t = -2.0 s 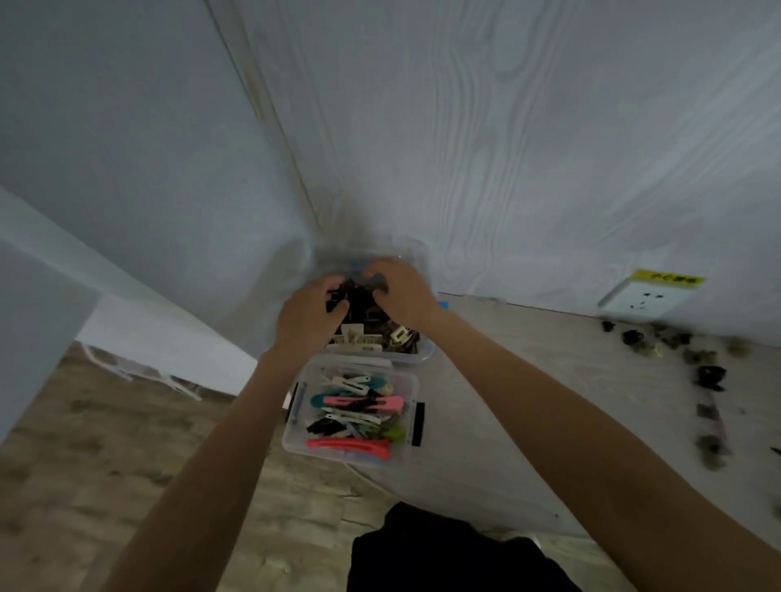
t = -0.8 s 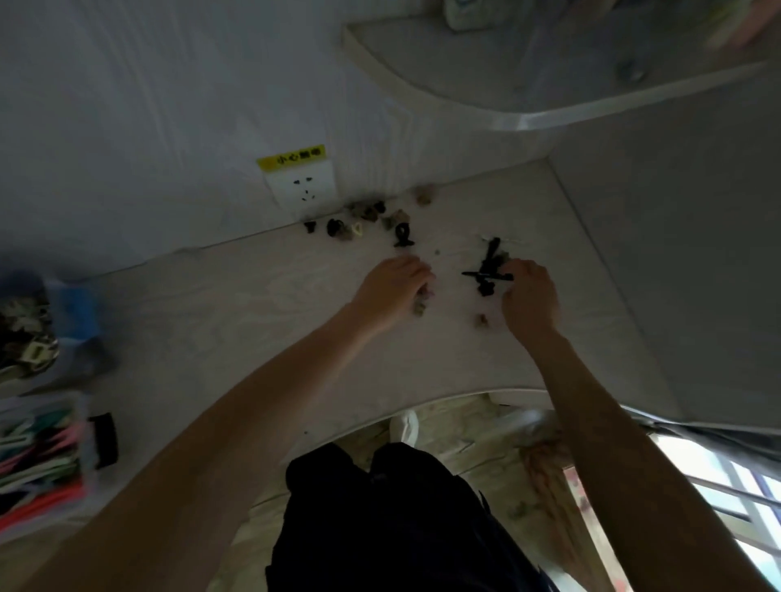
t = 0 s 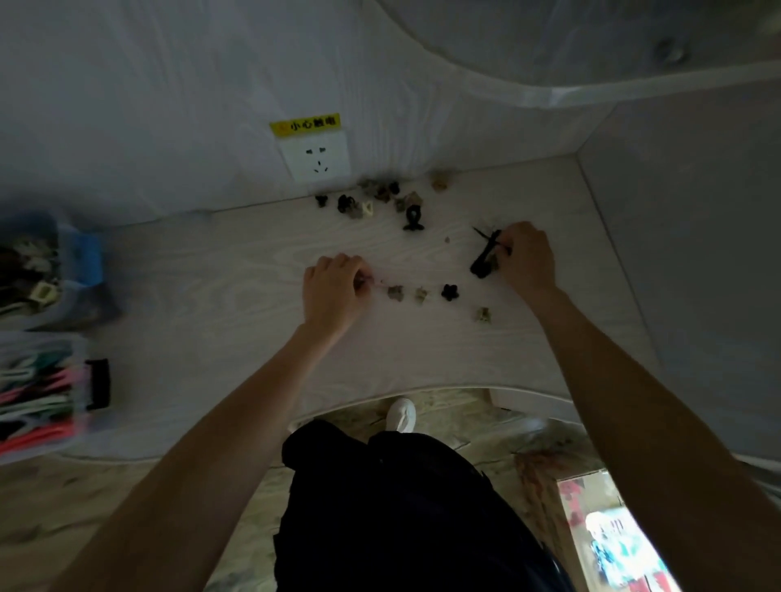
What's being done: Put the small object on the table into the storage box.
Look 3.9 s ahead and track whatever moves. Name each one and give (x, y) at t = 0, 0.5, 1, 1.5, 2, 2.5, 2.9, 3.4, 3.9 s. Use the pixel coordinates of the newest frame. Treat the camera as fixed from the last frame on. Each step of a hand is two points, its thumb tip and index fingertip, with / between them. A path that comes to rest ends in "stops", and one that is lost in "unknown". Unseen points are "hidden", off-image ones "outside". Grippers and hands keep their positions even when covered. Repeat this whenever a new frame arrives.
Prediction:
thin black hair clip: (491, 239) (450, 228) (431, 186) (462, 219) (472, 219) (266, 295) (9, 361) hidden hidden
small pink hair clip: (371, 281) (348, 258) (397, 256) (409, 247) (420, 239) (4, 350) outside hidden hidden
long black hair clip: (484, 254) (484, 254) (484, 254) (430, 254) (410, 234) (9, 345) outside hidden hidden
left hand: (364, 279)/(365, 273) (349, 259)/(347, 260) (394, 257)/(393, 254) (420, 264)/(413, 260) (402, 245)/(401, 239) (50, 352)/(89, 354) outside outside (324, 332)/(309, 279)
right hand: (505, 245)/(501, 240) (458, 240)/(457, 236) (432, 194)/(433, 184) (466, 225)/(470, 224) (470, 229)/(474, 238) (258, 306)/(257, 321) outside (46, 374)/(38, 360) (432, 338)/(446, 304)

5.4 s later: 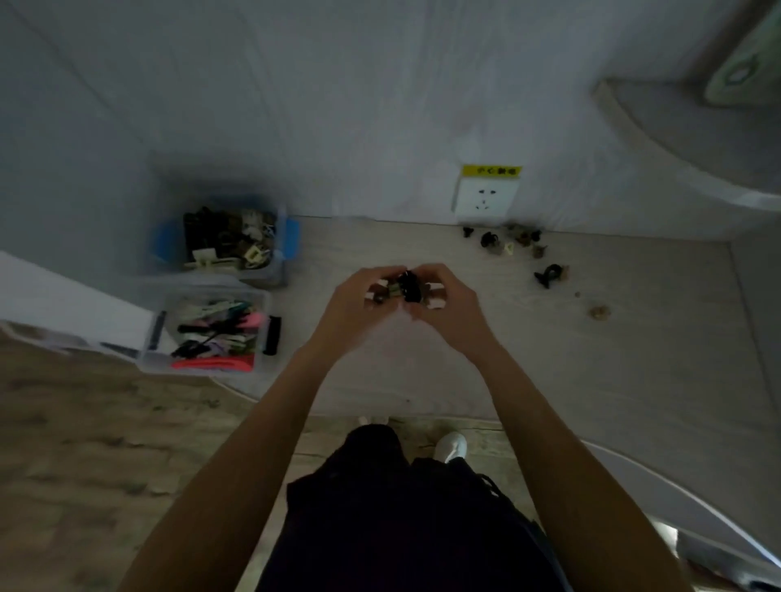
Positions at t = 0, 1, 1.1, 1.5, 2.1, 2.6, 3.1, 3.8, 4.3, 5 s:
bunch of small black and brown claw clips: (511, 240) (511, 240) (511, 240) (511, 240) (524, 246) (445, 302) (445, 301) (302, 231) (215, 221) hidden
left hand: (398, 300)/(401, 271) (282, 212)/(292, 204) (344, 225)/(357, 215) (478, 266)/(468, 224) (522, 258)/(518, 223) (444, 320)/(447, 276) (441, 311)/(443, 281) (287, 240)/(275, 208) (189, 241)/(186, 216) (363, 244)/(368, 217)
right hand: (403, 304)/(412, 277) (348, 255)/(342, 239) (413, 273)/(411, 260) (541, 310)/(596, 288) (511, 259)/(538, 226) (437, 315)/(452, 281) (438, 317)/(452, 287) (303, 250)/(304, 219) (246, 217)/(230, 187) (465, 293)/(466, 275)

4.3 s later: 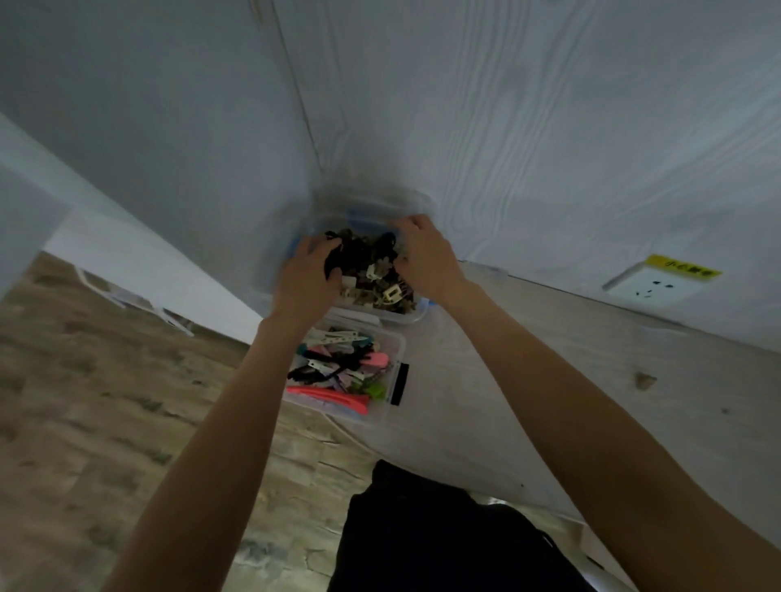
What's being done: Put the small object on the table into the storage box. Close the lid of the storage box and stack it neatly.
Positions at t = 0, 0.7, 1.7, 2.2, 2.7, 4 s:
small brown claw clip: (643, 381) hidden (639, 383) (616, 408) (546, 419) hidden
small white hair clip: (663, 332) (663, 332) (598, 369) (566, 387) (490, 377) hidden
left hand: (337, 267)/(337, 239) (509, 307)/(518, 278) (616, 367)/(598, 332) (554, 376)/(552, 363) (490, 381)/(486, 368) (294, 313)/(297, 295)
right hand: (400, 256)/(390, 221) (613, 387)/(615, 366) (635, 386)/(643, 363) (616, 415)/(612, 405) (537, 422)/(533, 411) (387, 355)/(385, 336)

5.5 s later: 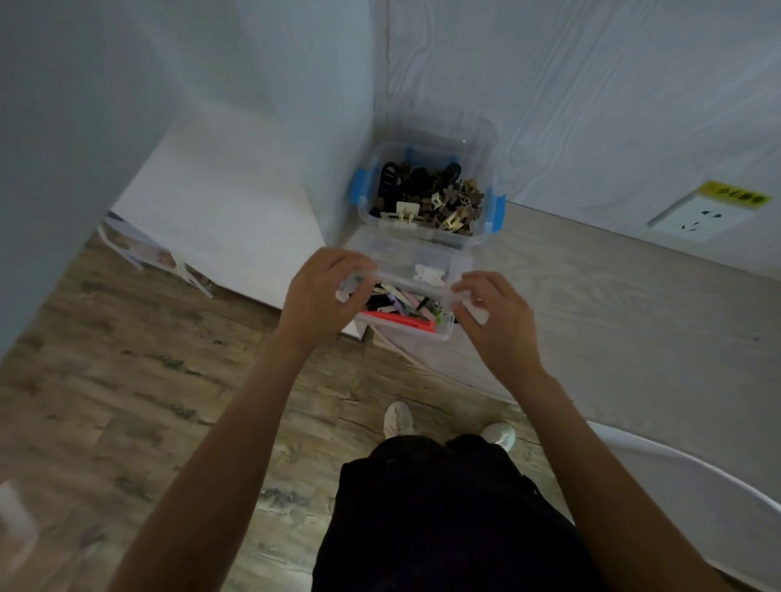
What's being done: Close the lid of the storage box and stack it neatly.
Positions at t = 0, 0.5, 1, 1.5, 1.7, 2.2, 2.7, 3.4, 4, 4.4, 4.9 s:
clear lid with bear sticker: (409, 262) (399, 285) (402, 284) (413, 284) stops
clear lid with blue handle: (437, 138) (437, 138) (437, 138) (437, 138) (437, 138) (428, 134) (423, 185) (449, 168) (461, 135) (438, 156) (431, 182)
left hand: (368, 271)/(370, 263) (346, 279)/(343, 257) (347, 283)/(340, 266) (360, 279)/(353, 261) (383, 235)/(376, 197) (365, 202)/(365, 169) (356, 168)/(366, 165) (398, 147)/(398, 143) (433, 173)/(436, 155) (378, 193)/(374, 168) (360, 176)/(360, 160)
right hand: (454, 300)/(455, 289) (450, 300)/(450, 285) (445, 298)/(464, 287) (466, 294)/(477, 285) (491, 223)/(511, 186) (478, 127)/(483, 120) (466, 229)/(465, 210) (466, 226)/(471, 206) (525, 155)/(524, 143) (463, 182)/(461, 172) (435, 227)/(438, 207)

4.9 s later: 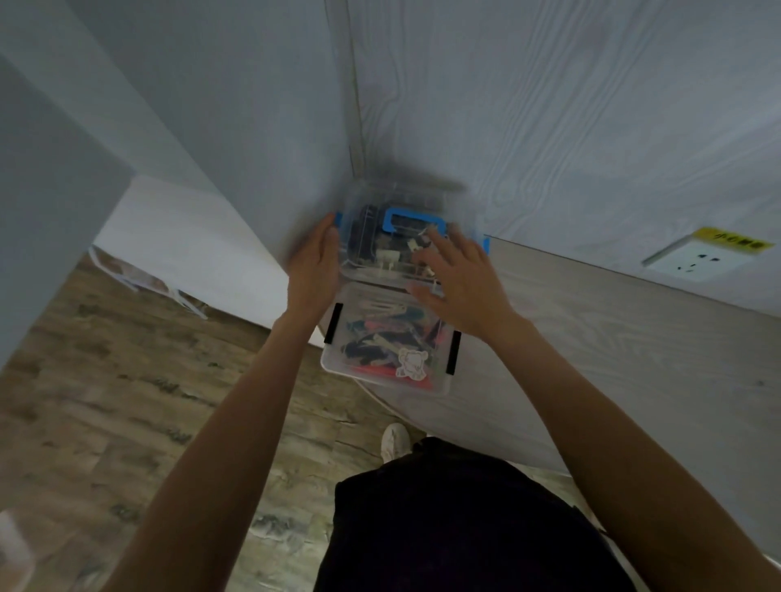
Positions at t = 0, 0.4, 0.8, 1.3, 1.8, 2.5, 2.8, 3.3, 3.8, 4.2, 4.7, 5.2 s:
clear storage box with blue latches: (405, 248) (405, 248) (405, 248) (405, 248) (445, 252) (448, 253) (448, 253) (448, 253) (438, 272) (490, 311) (777, 439) outside
clear storage box with black latches: (390, 344) (390, 344) (390, 344) (390, 344) (390, 344) (390, 344) (392, 351) (449, 254) (453, 223) (517, 258) outside outside
clear lid with bear sticker: (390, 341) (390, 341) (390, 341) (390, 341) (390, 341) (390, 341) (393, 346) (451, 235) (458, 205) (528, 242) outside outside
clear lid with blue handle: (409, 232) (409, 234) (408, 235) (409, 238) (446, 241) (450, 240) (450, 240) hidden hidden hidden hidden hidden
left hand: (333, 229)/(334, 210) (352, 235)/(345, 210) (402, 252)/(384, 209) (402, 254)/(384, 211) (394, 244)/(382, 206) (387, 240)/(369, 229) (350, 319)/(340, 310) (389, 244)/(379, 206) (403, 202)/(399, 211) (464, 253)/(458, 238) (765, 386)/(707, 339) outside
right hand: (413, 282)/(417, 257) (401, 269)/(405, 233) (419, 252)/(423, 229) (456, 261)/(464, 256) (503, 269)/(519, 256) (513, 276)/(523, 271) (442, 351)/(453, 353) (517, 264)/(521, 232) (526, 229)/(522, 243) (585, 307)/(580, 292) outside outside

